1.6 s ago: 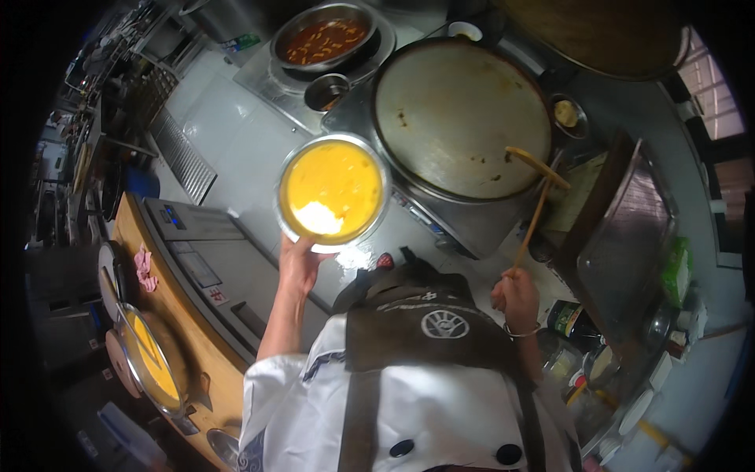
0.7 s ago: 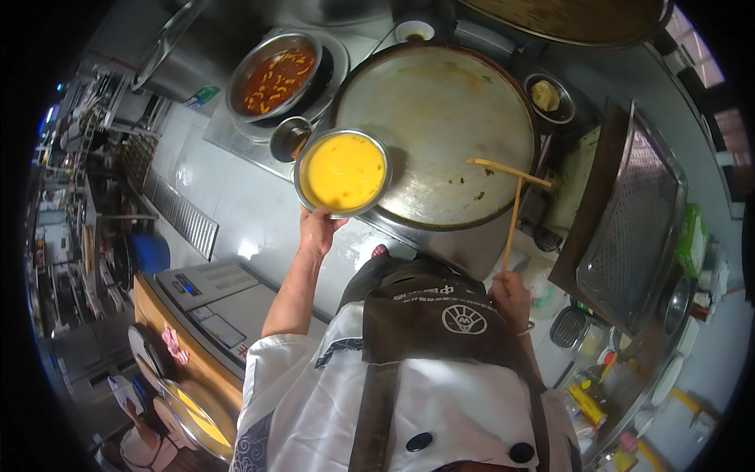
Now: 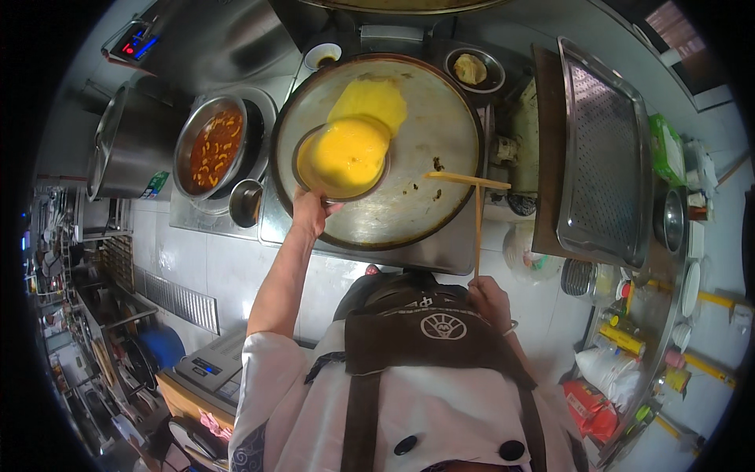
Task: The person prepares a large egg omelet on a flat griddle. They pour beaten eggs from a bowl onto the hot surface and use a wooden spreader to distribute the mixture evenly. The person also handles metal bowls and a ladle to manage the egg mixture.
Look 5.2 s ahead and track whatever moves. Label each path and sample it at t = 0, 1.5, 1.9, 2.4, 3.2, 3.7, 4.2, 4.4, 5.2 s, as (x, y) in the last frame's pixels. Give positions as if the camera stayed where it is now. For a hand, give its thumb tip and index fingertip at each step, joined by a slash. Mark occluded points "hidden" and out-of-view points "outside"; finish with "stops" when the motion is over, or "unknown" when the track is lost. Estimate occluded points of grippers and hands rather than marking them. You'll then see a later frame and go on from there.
small steel bowl of beaten egg: (342, 160) (309, 215) (293, 199) (248, 196) (236, 204) (247, 197) (261, 188) (269, 179) (226, 174)
T-shaped wooden spreader: (479, 203) (441, 117) (432, 166) (337, 195) (362, 177) (395, 125) (441, 132) (444, 157) (353, 201)
left hand: (324, 188)/(317, 174) (298, 260)/(287, 239) (271, 241)/(268, 219) (226, 233)/(226, 214) (217, 241)/(217, 221) (224, 234)/(224, 213) (236, 226)/(237, 207) (241, 217)/(241, 196) (197, 207)/(202, 186)
right hand: (471, 287)/(473, 285) (463, 165)/(469, 165) (411, 222)/(418, 226) (292, 225)/(297, 231) (312, 213)/(313, 219) (374, 180)/(380, 186) (425, 177)/(431, 182) (412, 202)/(414, 208) (296, 197)/(294, 199)

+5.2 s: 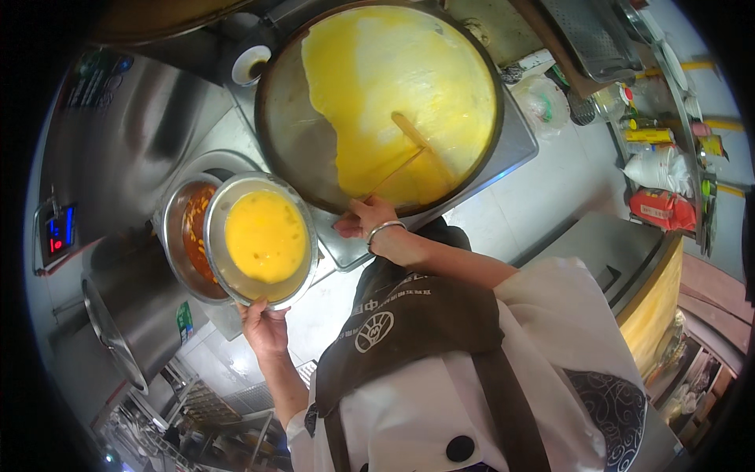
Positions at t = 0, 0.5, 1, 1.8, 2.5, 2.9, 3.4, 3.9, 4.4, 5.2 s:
small steel bowl of beaten egg: (261, 241) (227, 282) (255, 276) (306, 304) (300, 298) (293, 290) (289, 275) (295, 259) (296, 237) (298, 211)
T-shaped wooden spreader: (409, 159) (318, 164) (375, 118) (372, 161) (298, 124) (296, 90) (317, 49) (362, 27) (419, 31) (455, 68)
left hand: (262, 299)/(246, 276) (239, 336)/(222, 315) (273, 332)/(256, 315) (337, 347)/(317, 339) (328, 340)/(311, 332) (317, 331)/(301, 325) (313, 320)/(297, 312) (315, 308)/(294, 299) (313, 294)/(289, 277) (305, 277)/(280, 253)
right hand: (351, 200)/(349, 205) (280, 202)/(280, 210) (446, 80)/(448, 79) (330, 119)/(323, 123) (258, 84)/(253, 88) (281, 32)/(277, 34) outside (420, 3)/outside (474, 39)/(479, 37) (490, 110)/(490, 111)

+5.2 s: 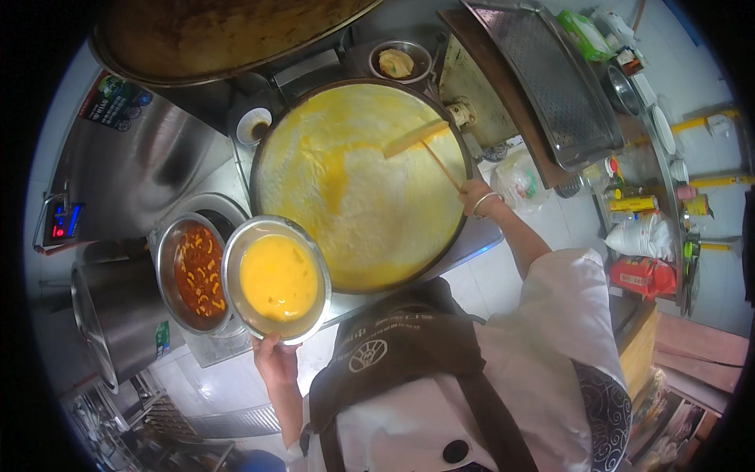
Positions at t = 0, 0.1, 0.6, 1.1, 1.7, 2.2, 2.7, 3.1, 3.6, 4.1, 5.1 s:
small steel bowl of beaten egg: (276, 280) (276, 281) (267, 290) (260, 312) (273, 301) (270, 313) (255, 340) (252, 333) (280, 328) (299, 329) (277, 297)
T-shaped wooden spreader: (433, 155) (433, 161) (404, 210) (361, 169) (401, 189) (428, 171) (315, 209) (369, 235) (420, 218) (430, 166) (434, 180)
left hand: (275, 336)/(258, 311) (273, 336)/(256, 311) (267, 344)/(251, 320) (265, 361)/(250, 340) (274, 354)/(258, 332) (276, 364)/(259, 343) (267, 385)/(253, 368) (263, 380)/(251, 363) (296, 375)/(278, 358) (321, 376)/(299, 363) (286, 351)/(269, 331)
right hand: (460, 197)/(461, 198) (453, 207)/(455, 209) (387, 258)/(386, 264) (372, 220)/(376, 228) (464, 197)/(464, 194) (489, 170)/(489, 167) (370, 227)/(373, 223) (430, 232)/(430, 229) (472, 183)/(468, 182) (452, 113)/(446, 111) (467, 227)/(473, 226)

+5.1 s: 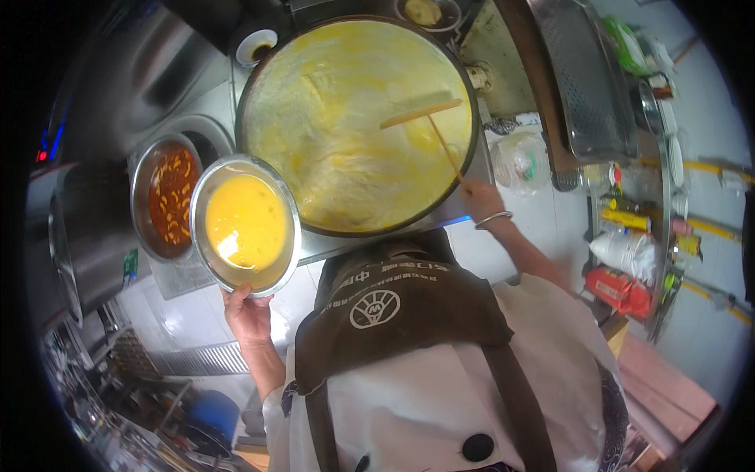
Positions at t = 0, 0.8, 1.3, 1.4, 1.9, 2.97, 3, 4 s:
small steel bowl of beaten egg: (245, 225) (228, 222) (230, 249) (231, 257) (226, 263) (224, 255) (224, 256) (238, 255)
T-shaped wooden spreader: (438, 133) (395, 199) (376, 51) (372, 50) (320, 68) (338, 135) (337, 140) (399, 77)
left hand: (245, 286)/(231, 263) (218, 278)/(211, 251) (230, 303)/(217, 279) (233, 307)/(220, 285) (232, 312)/(220, 293) (226, 308)/(213, 286) (225, 308)/(213, 286) (240, 309)/(226, 288)
right hand: (462, 189)/(468, 190) (399, 262)/(407, 262) (362, 95)/(365, 101) (355, 89)/(358, 94) (308, 113)/(316, 118) (345, 185)/(354, 186) (348, 193)/(357, 193) (433, 120)/(439, 118)

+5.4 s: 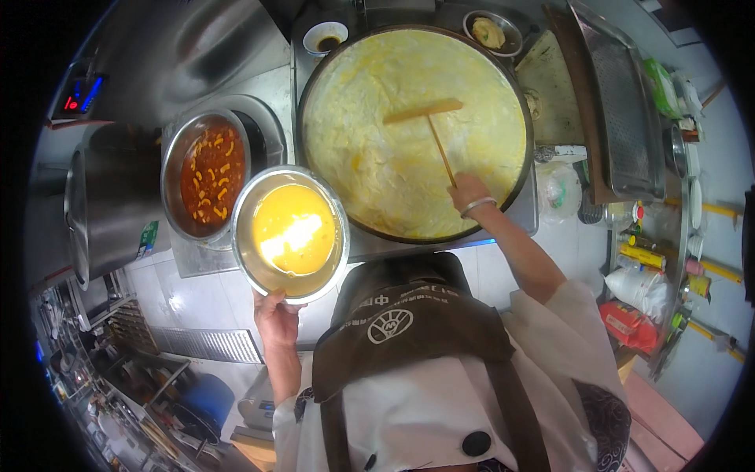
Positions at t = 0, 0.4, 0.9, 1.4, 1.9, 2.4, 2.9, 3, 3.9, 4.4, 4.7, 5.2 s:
small steel bowl of beaten egg: (290, 235) (289, 241) (289, 255) (286, 252) (285, 248) (286, 239) (281, 286) (288, 309) (428, 437) (454, 439) stops
T-shaped wooden spreader: (435, 135) (455, 117) (376, 114) (397, 135) (377, 109) (409, 106) (358, 134) (327, 156) outside (492, 466) outside outside
left hand: (280, 291)/(268, 265) (285, 295)/(270, 273) (290, 310)/(274, 289) (287, 305)/(272, 283) (284, 301)/(269, 280) (282, 294)/(267, 273) (302, 329)/(283, 315) (316, 345)/(294, 334) (457, 431)/(445, 436) (478, 430)/(472, 434) stops
right hand: (451, 186)/(458, 185) (492, 163)/(498, 159) (427, 145)/(432, 141) (453, 163)/(458, 159) (422, 144)/(429, 141) (437, 169)/(444, 171) (414, 185)/(417, 186) (398, 190)/(401, 189) (414, 445)/(410, 445) (489, 461)/(483, 456) (466, 466)/(465, 459) (472, 458)/(474, 451)

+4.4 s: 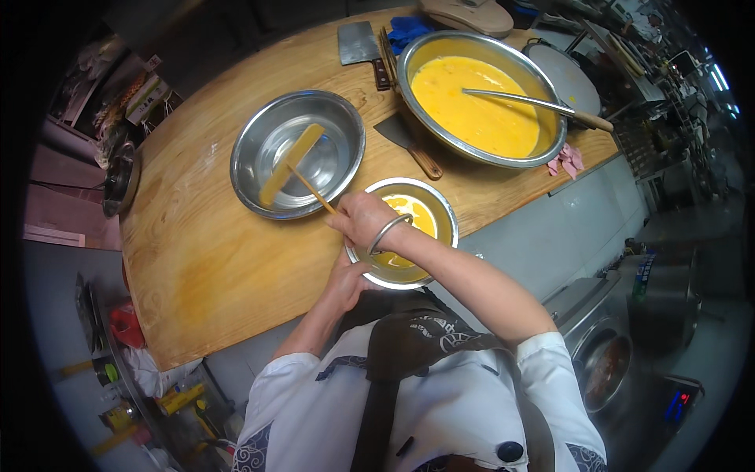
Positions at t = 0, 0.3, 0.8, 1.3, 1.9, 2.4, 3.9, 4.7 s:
small steel bowl of beaten egg: (401, 234) (395, 231) (388, 221) (376, 203) (362, 216) (388, 199) (374, 176) (389, 112)
T-shaped wooden spreader: (303, 179) (286, 129) stops
steel basin of water: (297, 155) (297, 155) (291, 145) (279, 117) stops
metal scraper with wooden handle: (407, 144) (407, 144) (407, 144) (407, 144) (395, 132) (375, 107) (375, 107) hidden
long steel ladle with wooden handle: (534, 103) (534, 103) (534, 103) (534, 103) (534, 103) (534, 103) (526, 148) (535, 169)
left hand: (371, 263)/(365, 237) (368, 260)/(362, 233) (362, 253)/(351, 226) (353, 240)/(344, 213) (339, 249)/(328, 224) (366, 232)/(356, 208) (359, 233)/(337, 204) (357, 153)/(344, 126)
right hand: (335, 219)/(346, 220) (362, 177)/(364, 189) (335, 171)/(333, 182) (310, 142)/(306, 152) (416, 164)/(423, 157) (473, 214)/(470, 208) (594, 180)/(575, 176) (581, 210)/(566, 204)

